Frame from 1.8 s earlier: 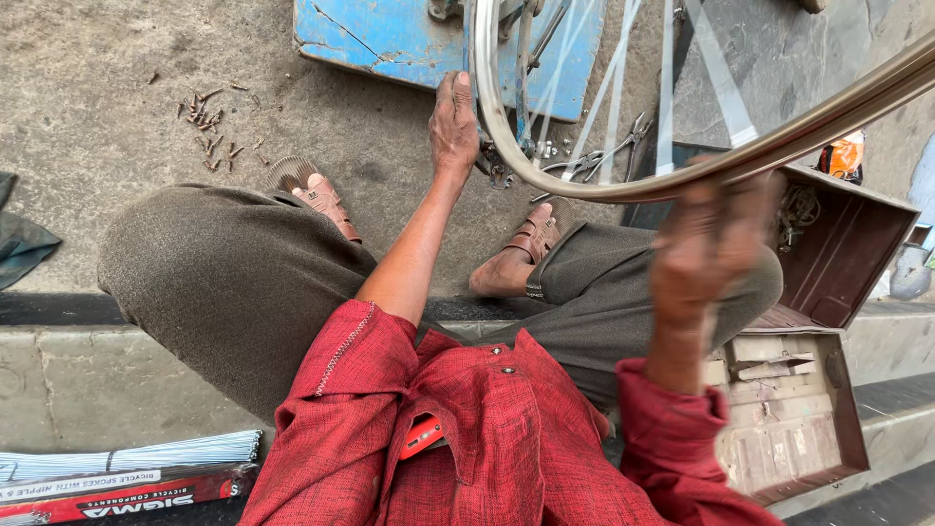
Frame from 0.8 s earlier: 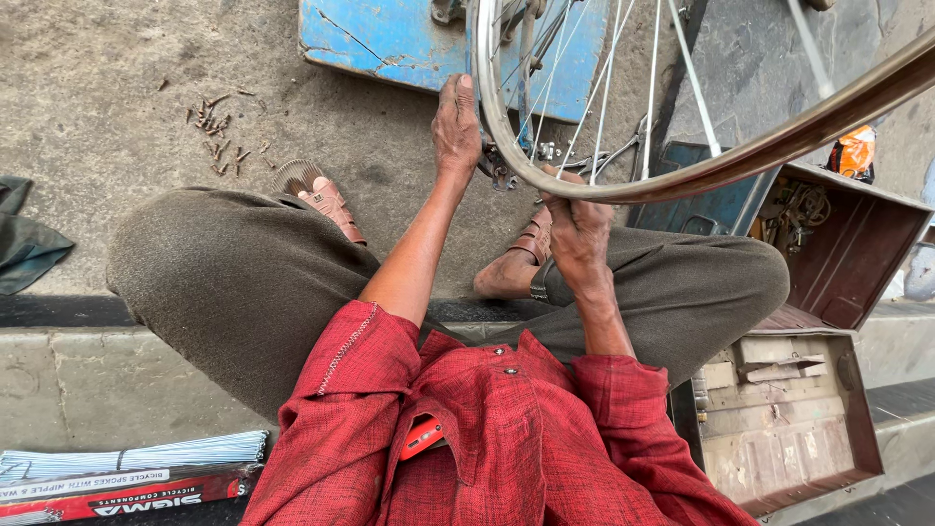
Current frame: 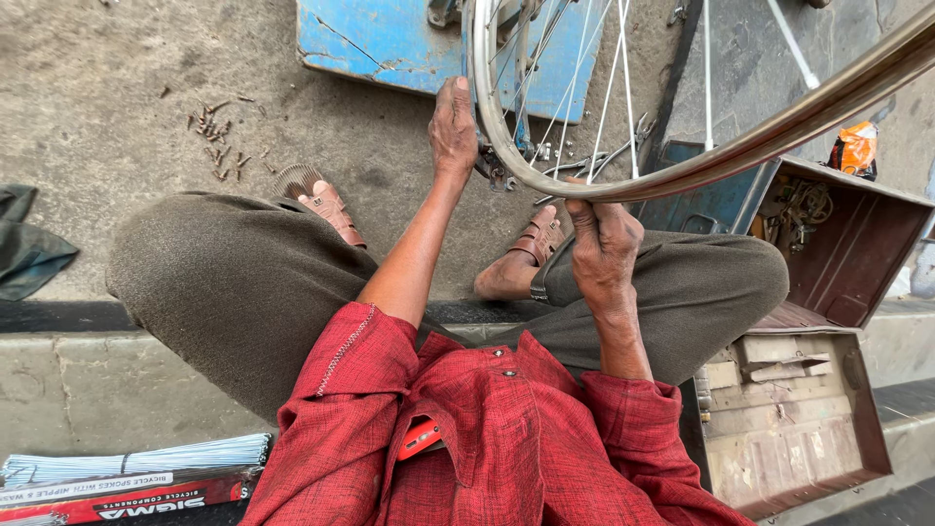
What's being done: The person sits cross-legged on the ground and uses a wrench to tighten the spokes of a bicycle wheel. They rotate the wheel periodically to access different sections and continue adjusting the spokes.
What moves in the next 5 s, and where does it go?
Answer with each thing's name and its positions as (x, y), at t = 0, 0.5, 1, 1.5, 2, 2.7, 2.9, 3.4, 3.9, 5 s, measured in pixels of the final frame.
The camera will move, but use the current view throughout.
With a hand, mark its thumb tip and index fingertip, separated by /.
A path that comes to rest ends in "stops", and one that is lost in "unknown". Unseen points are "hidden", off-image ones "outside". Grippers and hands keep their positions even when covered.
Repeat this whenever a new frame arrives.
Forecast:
spoked metal bicycle wheel: (657, 73) (656, 60) (654, 71) (653, 73) (656, 75) (674, 20) outside (650, 73) (643, 75) (650, 67)
small ring-shaped spoke wrench: hidden hidden (586, 228) (569, 146) (561, 117) (549, 137) (546, 143) (552, 136) (548, 132) (541, 134)
left hand: (462, 81)/(454, 77) (537, 64)/(504, 14) (569, 97)/(543, 45) (570, 98)/(541, 76) (558, 69)/(535, 63) (540, 131)/(549, 116) (547, 131)/(550, 121) (555, 117)/(554, 113) (563, 104)/(559, 92) (537, 154)/(553, 125)
right hand: (570, 200)/(574, 179) (563, 216)/(568, 203) (600, 208)/(596, 200) (582, 160)/(592, 133) (575, 130)/(584, 106) (550, 156)/(554, 134) (557, 151)/(559, 130) (574, 132)/(576, 116) (573, 126)/(569, 112) (555, 150)/(560, 127)

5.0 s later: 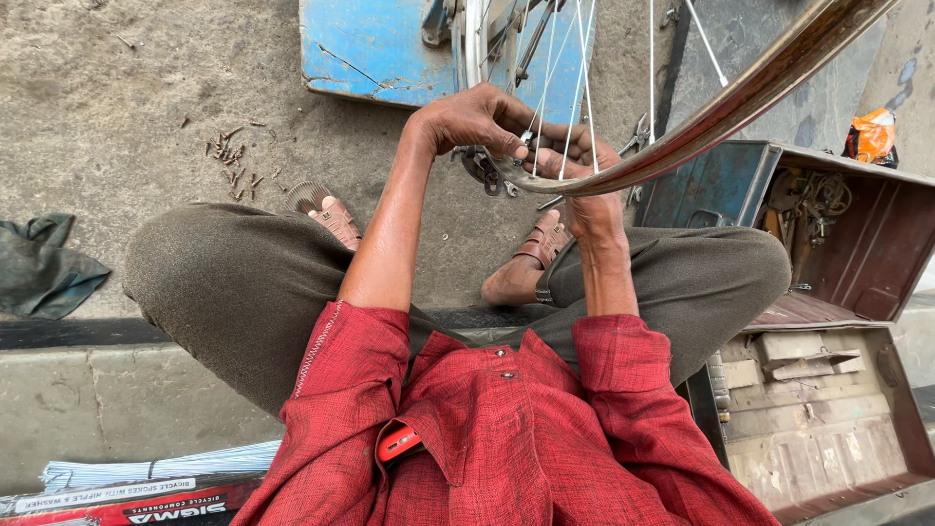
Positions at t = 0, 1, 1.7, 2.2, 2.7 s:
spoked metal bicycle wheel: (628, 66) (631, 67) (638, 50) (645, 31) (646, 27)
left hand: (525, 162)/(541, 132) (557, 105)/(518, 44) (568, 106)/(535, 51) (566, 111)/(541, 60) (575, 112)/(541, 51)
right hand: (540, 156)/(545, 133) (547, 144)/(547, 127) (523, 143)/(528, 129) (518, 152)/(526, 126) (538, 151)/(532, 120)

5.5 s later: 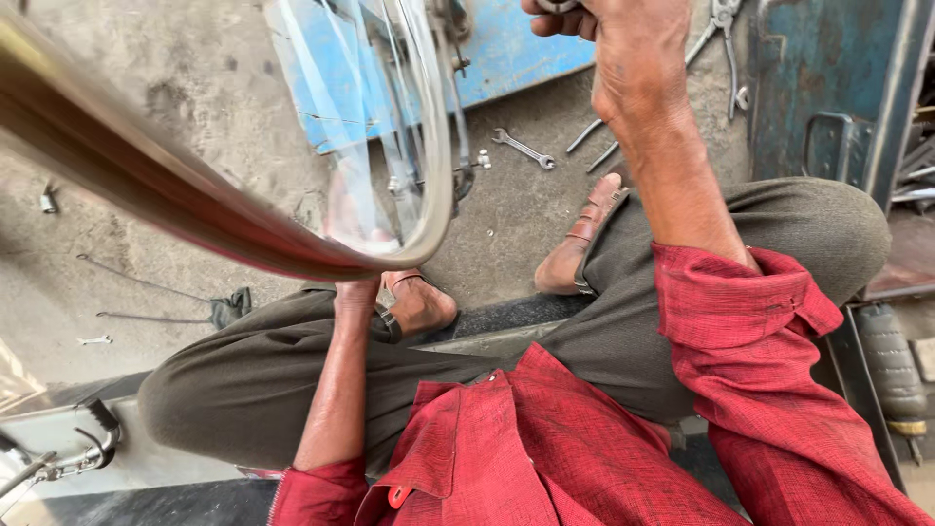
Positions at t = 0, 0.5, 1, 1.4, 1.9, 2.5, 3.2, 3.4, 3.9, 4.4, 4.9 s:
spoked metal bicycle wheel: (270, 110) (253, 134) (253, 129) (269, 120) (281, 127) (279, 121) (270, 114) stops
small ring-shaped spoke wrench: (555, 4) hidden hidden hidden (466, 157) stops
left hand: (379, 215)/(345, 163) (324, 180)/(328, 158) (320, 201)/(311, 165) (227, 282)/(183, 196) (229, 320)/(111, 207) (367, 247)/(336, 218) (394, 226)/(384, 213) (394, 224)/(385, 213) (400, 220)/(390, 201) stops

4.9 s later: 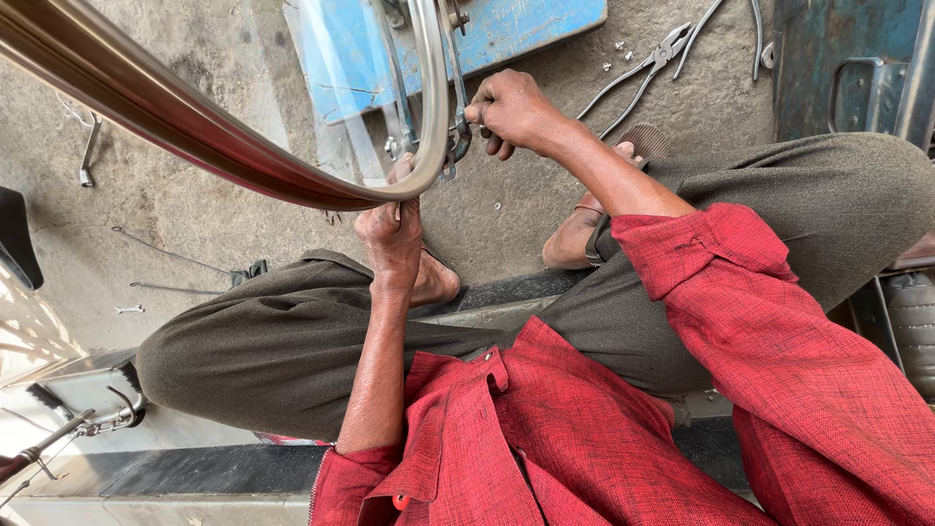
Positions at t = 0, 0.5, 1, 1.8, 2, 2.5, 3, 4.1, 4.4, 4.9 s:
small ring-shaped spoke wrench: (485, 130) (486, 130) (486, 129) (486, 130) (490, 132) (485, 129) (489, 132) (489, 131) (489, 128) (475, 74)
left hand: (414, 183)/(408, 163) (416, 183)/(410, 160) (417, 178)/(414, 160) (298, 183)/(294, 164) (237, 166)/(253, 146) (398, 208)/(368, 184) (406, 194)/(393, 178) (401, 203)/(390, 189) (325, 177)/(340, 159) (389, 56)/(367, 3)
right hand: (469, 108)/(477, 118) (470, 109)/(480, 118) (469, 108)/(478, 118) (470, 109)/(479, 118) (472, 109)/(479, 119) (468, 107)/(478, 118) (469, 110)/(475, 118) (470, 108)/(478, 117) (470, 108)/(482, 115) (480, 70)/(462, 47)

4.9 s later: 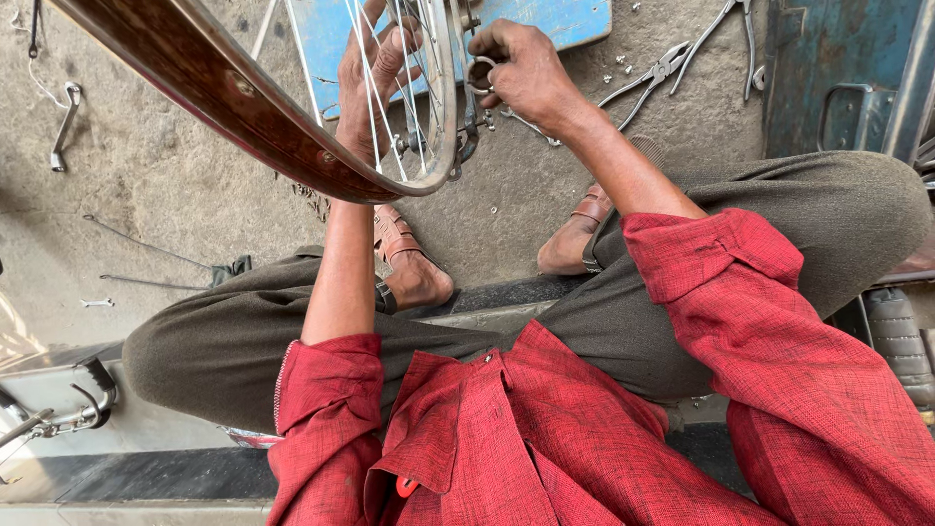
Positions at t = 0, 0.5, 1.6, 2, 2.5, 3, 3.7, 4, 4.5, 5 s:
small ring-shaped spoke wrench: (481, 75) (435, 87) (428, 84) (429, 136) (425, 132) (438, 104) (455, 67) (451, 105) (440, 106) (453, 65)
left hand: (399, 49)/outside (360, 63)/(375, 13) (364, 69)/(379, 33) (414, 85)/(429, 77) (429, 138)/(432, 120) (435, 126)/(433, 101) (448, 116)/(419, 114) (453, 123)/(419, 112) (345, 29)/(377, 31) (399, 62)/(400, 48)
right hand: (486, 71)/(469, 47) (449, 78)/(432, 59) (435, 90)/(432, 71) (423, 131)/(433, 117) (432, 127)/(437, 115) (465, 29)/(472, 34) (464, 82)/(455, 74) (468, 122)/(438, 95) (438, 111)/(427, 91) (453, 56)/(454, 45)

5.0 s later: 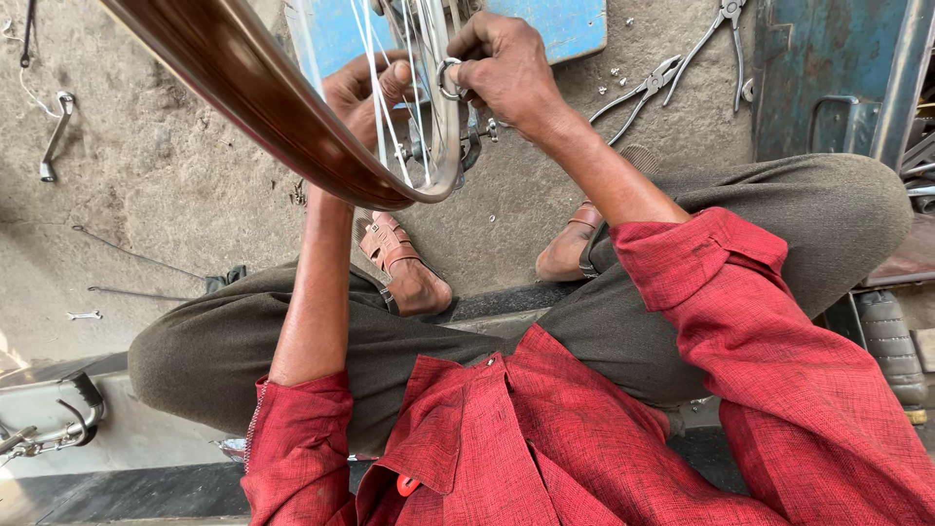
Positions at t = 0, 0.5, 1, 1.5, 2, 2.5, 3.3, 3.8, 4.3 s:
small ring-shaped spoke wrench: (453, 77) (453, 71) (445, 87) (436, 133) (430, 133) (434, 134) stops
left hand: (402, 73)/(402, 60) (402, 86)/(404, 78) (389, 71)/(371, 34) (399, 89)/(401, 63) (424, 126)/(431, 114) (427, 137)/(428, 96) (429, 130)/(430, 107) (428, 133)/(426, 100) (423, 134)/(428, 108)
right hand: (453, 69)/(454, 58) (456, 65)/(453, 56) (450, 84)/(445, 66) (431, 130)/(437, 115) (432, 134)/(430, 123) (426, 134)/(429, 130) (432, 129)/(439, 120) (424, 134)/(435, 119) (434, 129)/(433, 130)

